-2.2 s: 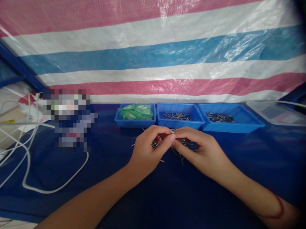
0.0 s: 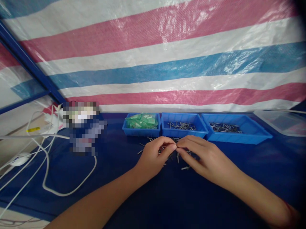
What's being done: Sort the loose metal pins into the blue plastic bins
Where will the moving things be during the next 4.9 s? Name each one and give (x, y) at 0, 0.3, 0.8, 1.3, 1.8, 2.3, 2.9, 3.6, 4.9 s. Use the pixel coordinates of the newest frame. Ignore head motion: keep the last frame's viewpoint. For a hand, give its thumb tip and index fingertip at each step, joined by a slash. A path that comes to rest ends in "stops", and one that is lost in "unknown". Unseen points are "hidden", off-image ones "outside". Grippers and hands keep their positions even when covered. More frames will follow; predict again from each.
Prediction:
metal pin: (177, 146) (181, 146) (177, 145) (176, 143) (218, 125) hidden hidden hidden hidden
left hand: (175, 147)/(176, 148) (178, 150)/(181, 150) (178, 150)/(177, 149) (175, 147)/(173, 149) (182, 170)/(183, 155) (178, 164)/(175, 157) (176, 161)/(172, 158) (172, 154)/(175, 152) (174, 146)/(173, 147)
right hand: (180, 151)/(177, 154) (186, 149)/(185, 154) (182, 149)/(180, 150) (182, 147)/(180, 150) (221, 125)/(224, 125) (181, 154)/(179, 154) (179, 156)/(179, 159) (180, 155)/(176, 153) (184, 147)/(181, 148)

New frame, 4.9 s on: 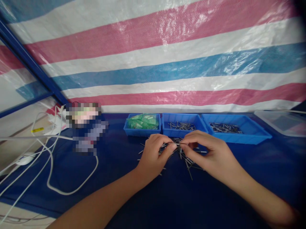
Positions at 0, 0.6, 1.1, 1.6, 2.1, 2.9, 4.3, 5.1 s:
metal pin: (178, 144) (224, 118) hidden hidden hidden hidden hidden hidden
left hand: (175, 145)/(173, 147) (167, 167)/(164, 152) (164, 163)/(166, 158) (166, 156)/(166, 157) (169, 147)/(174, 145) (176, 149)/(174, 149) (167, 152)/(170, 152) (165, 143)/(166, 147)
right hand: (184, 147)/(182, 148) (224, 120)/(226, 119) (188, 140)/(187, 138) (178, 154)/(176, 155) (174, 156)/(170, 149) (178, 143)/(178, 143) (180, 149)/(175, 149) (175, 147)/(176, 143)

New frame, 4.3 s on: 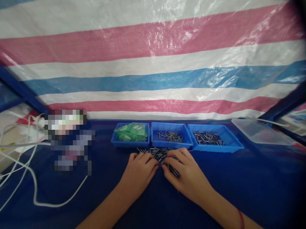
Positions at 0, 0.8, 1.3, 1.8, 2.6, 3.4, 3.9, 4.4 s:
left hand: (156, 167)/(159, 166) (154, 160)/(155, 163) (156, 161)/(156, 157) (157, 163)/(154, 156) (158, 177)/(156, 170) (157, 167)/(159, 169) (156, 166)/(158, 169) (161, 171)/(161, 164)
right hand: (168, 165)/(164, 164) (163, 164)/(164, 158) (166, 163)/(165, 167) (165, 168)/(164, 173) (188, 140)/(189, 133) (158, 181)/(153, 179) (160, 176)/(158, 175) (161, 174)/(159, 178)

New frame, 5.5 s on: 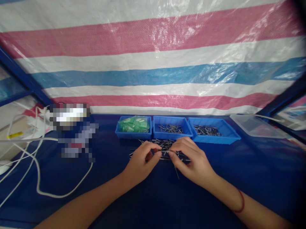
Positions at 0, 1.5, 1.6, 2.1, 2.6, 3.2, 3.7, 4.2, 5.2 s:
metal pin: hidden hidden (161, 159) (163, 154) (162, 151) (201, 124) hidden hidden hidden
left hand: (160, 154)/(161, 151) (156, 162)/(154, 163) (157, 161)/(155, 162) (160, 154)/(159, 155) (158, 153)/(159, 152) (158, 165)/(157, 161) (162, 160)/(162, 160) stops
right hand: (173, 152)/(173, 154) (165, 163)/(159, 159) (166, 163)/(160, 160) (165, 158)/(161, 160) (167, 155)/(165, 156) (201, 124)/(202, 124) (170, 158)/(166, 151) (166, 160)/(165, 162) (169, 159)/(168, 159)

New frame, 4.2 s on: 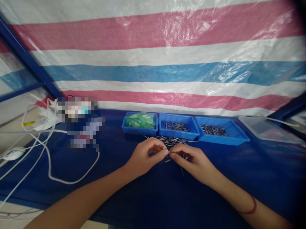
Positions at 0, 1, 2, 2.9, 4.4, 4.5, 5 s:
left hand: (167, 153)/(165, 151) (168, 154)/(166, 153) (165, 156)/(164, 155) (168, 155)/(168, 154) (165, 158)/(165, 159) (165, 155)/(165, 155) (168, 153)/(168, 153)
right hand: (173, 155)/(171, 158) (176, 154)/(174, 155) (182, 147)/(181, 145) (173, 153)/(172, 153) (201, 130)/(198, 130) (186, 143)/(184, 140) (174, 150)/(173, 150)

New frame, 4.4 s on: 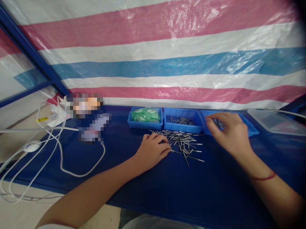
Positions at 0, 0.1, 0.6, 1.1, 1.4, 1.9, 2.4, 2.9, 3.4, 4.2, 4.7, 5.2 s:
metal pin: hidden hidden (175, 141) (176, 143) (175, 142) (216, 118) hidden hidden hidden hidden hidden hidden
metal pin: hidden hidden hidden hidden hidden hidden hidden (174, 144) (175, 145) (226, 119) hidden hidden
left hand: (170, 150)/(171, 151) (170, 147)/(170, 147) (173, 145)/(173, 145) (175, 148)/(174, 147) (173, 144)/(172, 144) (168, 153)/(169, 147) (169, 149)/(167, 149) (174, 144)/(174, 145) (175, 145)/(174, 145) (169, 150)/(169, 146) (168, 148)/(166, 146) (166, 147)/(163, 143)
right hand: (207, 122)/(204, 122) (191, 135)/(189, 132) (179, 142)/(178, 142) (178, 142)/(179, 144) (180, 144)/(178, 145) (217, 118)/(218, 119) (190, 136)/(188, 135) (176, 148)/(174, 149) (175, 147)/(175, 151) (229, 116)/(229, 116) (184, 141)/(182, 141) (174, 153)/(171, 152)

